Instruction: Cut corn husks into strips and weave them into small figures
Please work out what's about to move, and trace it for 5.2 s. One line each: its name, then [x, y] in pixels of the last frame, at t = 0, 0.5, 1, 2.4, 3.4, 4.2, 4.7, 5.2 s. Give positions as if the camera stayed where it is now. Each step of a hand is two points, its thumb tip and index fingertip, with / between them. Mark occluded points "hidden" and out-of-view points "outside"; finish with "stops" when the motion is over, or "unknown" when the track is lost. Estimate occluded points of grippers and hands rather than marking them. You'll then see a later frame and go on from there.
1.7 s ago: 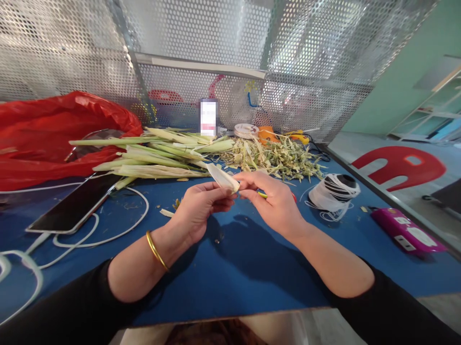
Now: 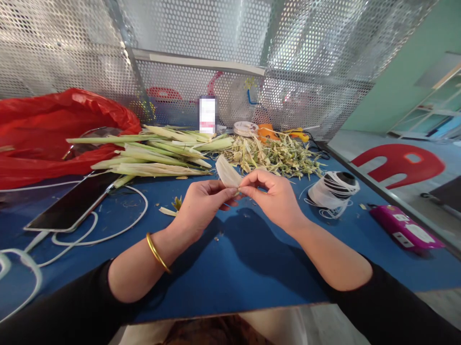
pale corn husk piece: [228, 174] [224, 179] [230, 176] [234, 179] [231, 180] [232, 182] stops
right hand: [241, 188]/[243, 192] [241, 189]/[235, 186] [241, 188]/[241, 188] [243, 187]/[241, 191] [241, 186]/[239, 191] [240, 188]/[238, 189] [243, 187]/[247, 188] [241, 187]/[239, 188]

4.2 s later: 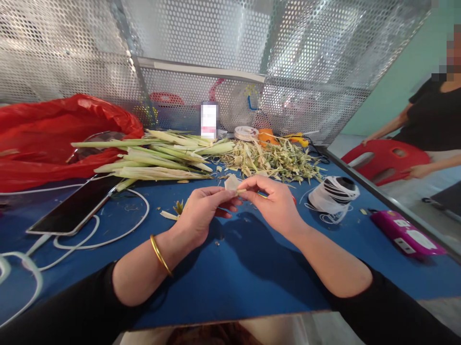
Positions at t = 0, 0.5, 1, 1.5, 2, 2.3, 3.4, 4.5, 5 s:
pale corn husk piece: [233, 186] [238, 190] [236, 188] [242, 193] [240, 193] [241, 192] [241, 195] [237, 200] [238, 201]
left hand: [238, 191]/[240, 201] [245, 198]/[245, 202] [240, 192]/[241, 200] [246, 200]/[247, 200] [239, 193]/[239, 206] [239, 194]/[242, 201] [243, 197]/[240, 202] [241, 186]/[241, 201] [245, 196]/[240, 202]
right hand: [241, 192]/[239, 194] [244, 192]/[248, 193] [242, 191]/[241, 192] [244, 190]/[247, 187] [239, 194]/[240, 193] [241, 194]/[240, 188] [242, 185]/[239, 196] [240, 197]/[242, 199] [242, 195]/[241, 199]

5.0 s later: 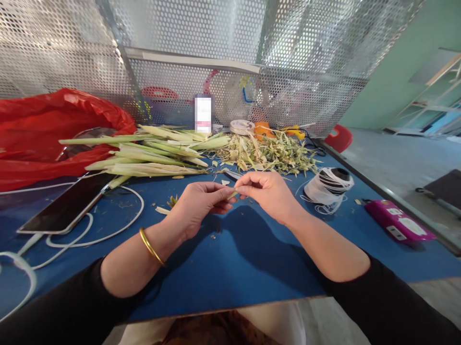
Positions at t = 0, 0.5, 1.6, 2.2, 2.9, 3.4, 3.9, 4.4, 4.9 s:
pale corn husk piece: [233, 195] [234, 194] [237, 193] [234, 194] [264, 204] [238, 174] [229, 169] stops
scissors with red and yellow handles: [237, 176] [237, 176] [237, 176] [237, 176] [237, 176] [237, 176] [266, 209] [349, 268] [317, 216]
spool of white string: [328, 188] [328, 188] [339, 182] [327, 192] stops
left hand: [239, 189]/[234, 195] [242, 195]/[239, 200] [240, 197]/[240, 203] [241, 199]/[239, 206] [267, 209]/[271, 216] [241, 180]/[240, 184] [234, 173]/[232, 177] [233, 175]/[233, 178] [233, 178]/[234, 180]
right hand: [237, 189]/[235, 192] [235, 191]/[235, 196] [298, 177]/[297, 175] [289, 185]/[285, 188] [261, 260]/[255, 258] [280, 211]/[274, 206] [284, 224]/[272, 193] [333, 232]/[319, 241] [305, 191]/[299, 207]

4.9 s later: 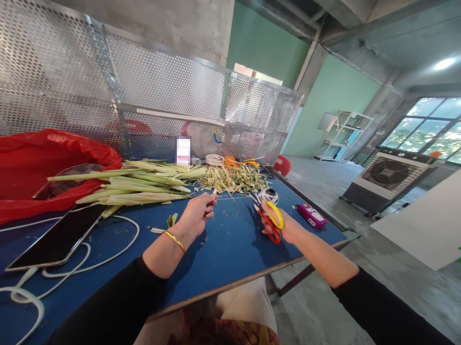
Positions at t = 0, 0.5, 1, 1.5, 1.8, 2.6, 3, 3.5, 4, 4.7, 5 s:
pale corn husk piece: [215, 194] [223, 196] [211, 213] [202, 204] [203, 206] [214, 189] [211, 192] [213, 189] [220, 185] [207, 201] [203, 205]
cross-shaped woven husk figure: [170, 223] [170, 223] [170, 223] [170, 223] [170, 223] [190, 197] [203, 201] [205, 194] [213, 186] [205, 205] [201, 208]
scissors with red and yellow handles: [267, 215] [254, 227] [265, 231] stops
left hand: [216, 198]/[217, 199] [225, 198]/[223, 204] [210, 216]/[209, 224] [178, 193]/[182, 194] [168, 206]/[177, 197] [187, 199]/[187, 204] [198, 207]/[201, 212] [212, 211]/[215, 216] [203, 232]/[207, 219] [208, 201]/[209, 212] [205, 206]/[208, 212]
right hand: [260, 202]/[260, 214] [258, 232]/[260, 225] [213, 213]/[209, 215] [204, 203]/[206, 210] [204, 205]/[209, 211] [217, 189]/[215, 194] [213, 192]/[212, 196] [216, 190]/[215, 191] [224, 183]/[223, 183] [210, 199]/[211, 203] [207, 202]/[207, 207]

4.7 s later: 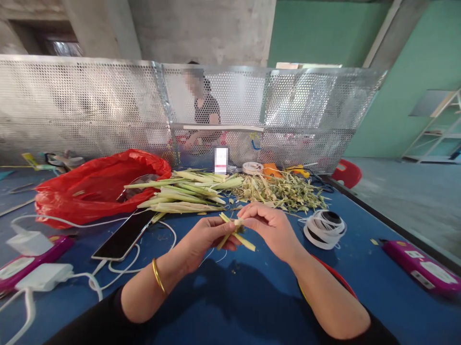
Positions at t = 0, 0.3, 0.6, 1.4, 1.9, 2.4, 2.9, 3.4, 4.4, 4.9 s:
pale corn husk piece: [239, 222] [235, 226] [239, 217] [230, 223] [231, 225] [229, 226] [230, 226] [226, 226] [237, 222] [242, 219]
cross-shaped woven husk figure: [235, 231] [231, 234] [228, 231] [232, 224] [232, 227] [230, 227] [228, 227] [223, 225] [233, 226] [231, 226]
left hand: [240, 223]/[241, 234] [236, 227]/[241, 233] [232, 224]/[235, 228] [235, 226]/[237, 223] [235, 229]/[238, 228] [236, 233]/[238, 225] [234, 226]/[237, 228] [231, 223]/[231, 226] [239, 229]/[240, 231] [238, 230]/[238, 231]
right hand: [243, 220]/[244, 225] [240, 223]/[239, 229] [245, 216]/[244, 219] [235, 223]/[236, 226] [236, 223]/[237, 229] [238, 224]/[234, 229] [238, 226]/[237, 231] [233, 233]/[226, 233] [236, 222]/[236, 225] [239, 223]/[238, 228]

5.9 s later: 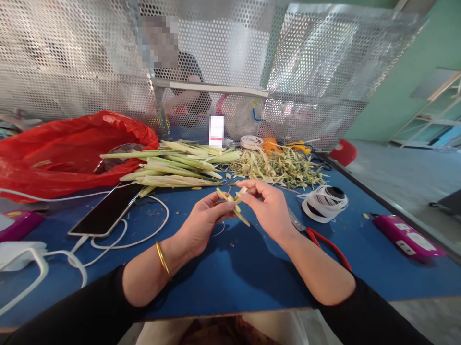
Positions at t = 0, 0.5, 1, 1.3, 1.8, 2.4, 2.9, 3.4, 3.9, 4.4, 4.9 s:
pale corn husk piece: [241, 193] [241, 199] [240, 203] [237, 206] [233, 205] [234, 208] [229, 208] [238, 199] [237, 199] [233, 207] [238, 208]
cross-shaped woven husk figure: [233, 206] [231, 210] [232, 212] [232, 211] [227, 212] [231, 211] [226, 211] [231, 209] [226, 206] [228, 210] [234, 206]
left hand: [239, 203]/[234, 202] [237, 206]/[235, 206] [236, 208]/[234, 208] [236, 205]/[237, 210] [233, 209]/[231, 211] [234, 206]/[235, 212] [231, 207]/[229, 213] [237, 207]/[237, 212] [233, 204]/[233, 208] [234, 206]/[234, 210] [236, 214]/[238, 216]
right hand: [242, 194]/[238, 188] [236, 207]/[235, 206] [237, 205]/[237, 210] [241, 202]/[236, 210] [237, 206]/[228, 205] [239, 203]/[237, 210] [240, 205]/[231, 208] [240, 204]/[242, 210] [237, 202]/[233, 201] [238, 202]/[239, 208] [238, 208]/[245, 215]

